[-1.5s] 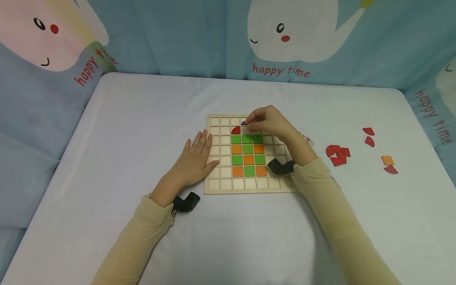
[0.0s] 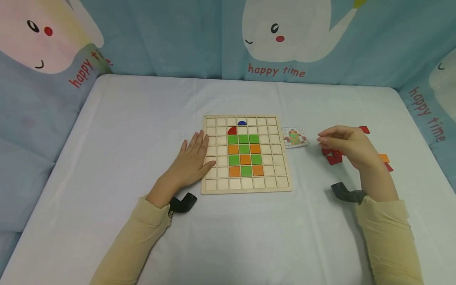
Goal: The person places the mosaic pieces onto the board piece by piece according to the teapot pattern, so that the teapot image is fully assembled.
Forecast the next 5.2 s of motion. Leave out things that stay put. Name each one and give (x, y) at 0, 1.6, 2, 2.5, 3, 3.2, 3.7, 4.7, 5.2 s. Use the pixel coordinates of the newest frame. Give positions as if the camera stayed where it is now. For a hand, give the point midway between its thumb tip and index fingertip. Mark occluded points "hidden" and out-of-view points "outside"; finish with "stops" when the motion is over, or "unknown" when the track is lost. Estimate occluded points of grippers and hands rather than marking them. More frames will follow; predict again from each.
orange square tile: (384, 158) (384, 158) (384, 158) (384, 158) (381, 156) (380, 156) (379, 148) (295, 126) (245, 129)
right hand: (317, 137) (367, 134) (377, 137) unknown

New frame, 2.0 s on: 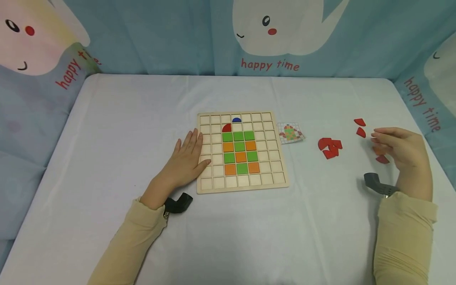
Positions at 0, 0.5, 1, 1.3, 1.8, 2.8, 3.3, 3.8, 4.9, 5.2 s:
orange square tile: (379, 151) (379, 151) (377, 149) (377, 150) (375, 142) (289, 122) (239, 126) stops

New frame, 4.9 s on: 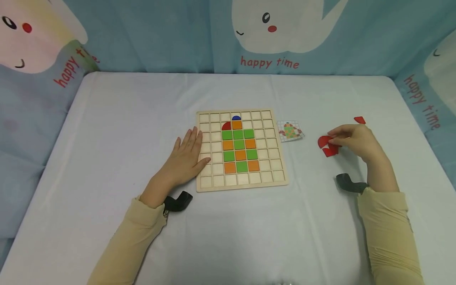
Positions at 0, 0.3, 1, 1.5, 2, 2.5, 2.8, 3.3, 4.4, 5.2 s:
red quarter-circle tile: (328, 139) (328, 140) (335, 135) (270, 117) (247, 125) stops
red quarter-circle tile: (321, 142) (321, 142) (321, 142) (321, 142) (321, 142) (321, 142) (321, 142) (317, 142) (318, 125) (264, 132)
right hand: (327, 137) (325, 139) (332, 133) (268, 114) (242, 122) (261, 119) (301, 127) (315, 143) (317, 121) (264, 130)

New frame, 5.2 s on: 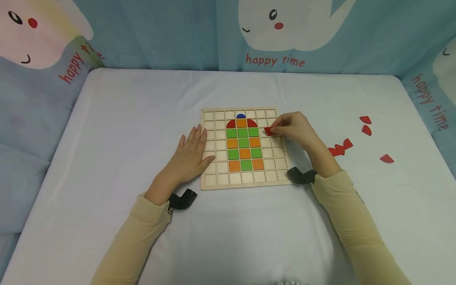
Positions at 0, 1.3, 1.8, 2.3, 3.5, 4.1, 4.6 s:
red quarter-circle tile: (348, 143) hidden (348, 143) (349, 143) (349, 136) (312, 135) (278, 140)
right hand: (269, 129) (327, 130) (349, 140) (346, 143) (348, 135) (311, 134) (278, 139)

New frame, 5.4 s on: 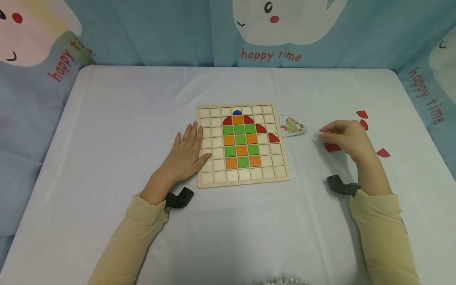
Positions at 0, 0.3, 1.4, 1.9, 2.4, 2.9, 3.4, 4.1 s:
red quarter-circle tile: (336, 145) (336, 144) (331, 140) (278, 152) (277, 151) (277, 153) (276, 150) (275, 149)
right hand: (317, 133) (337, 139) (327, 140) (276, 149) (275, 150) (276, 153) (275, 147) (322, 146)

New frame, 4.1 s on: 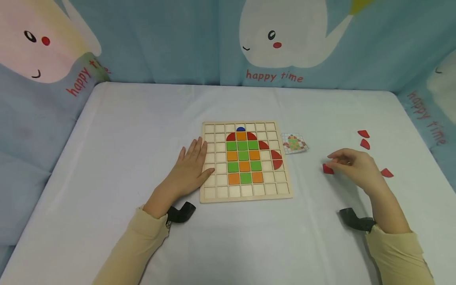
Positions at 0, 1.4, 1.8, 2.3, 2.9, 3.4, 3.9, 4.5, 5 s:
red quarter-circle tile: (328, 169) (287, 173) (268, 175) (268, 175) (268, 175) (268, 175) (268, 175) (268, 175) hidden
red quarter-circle tile: (387, 173) (387, 173) (387, 173) (387, 173) (385, 171) (386, 170) (347, 150) (293, 145) (232, 155)
right hand: (324, 162) (288, 171) (269, 174) unknown

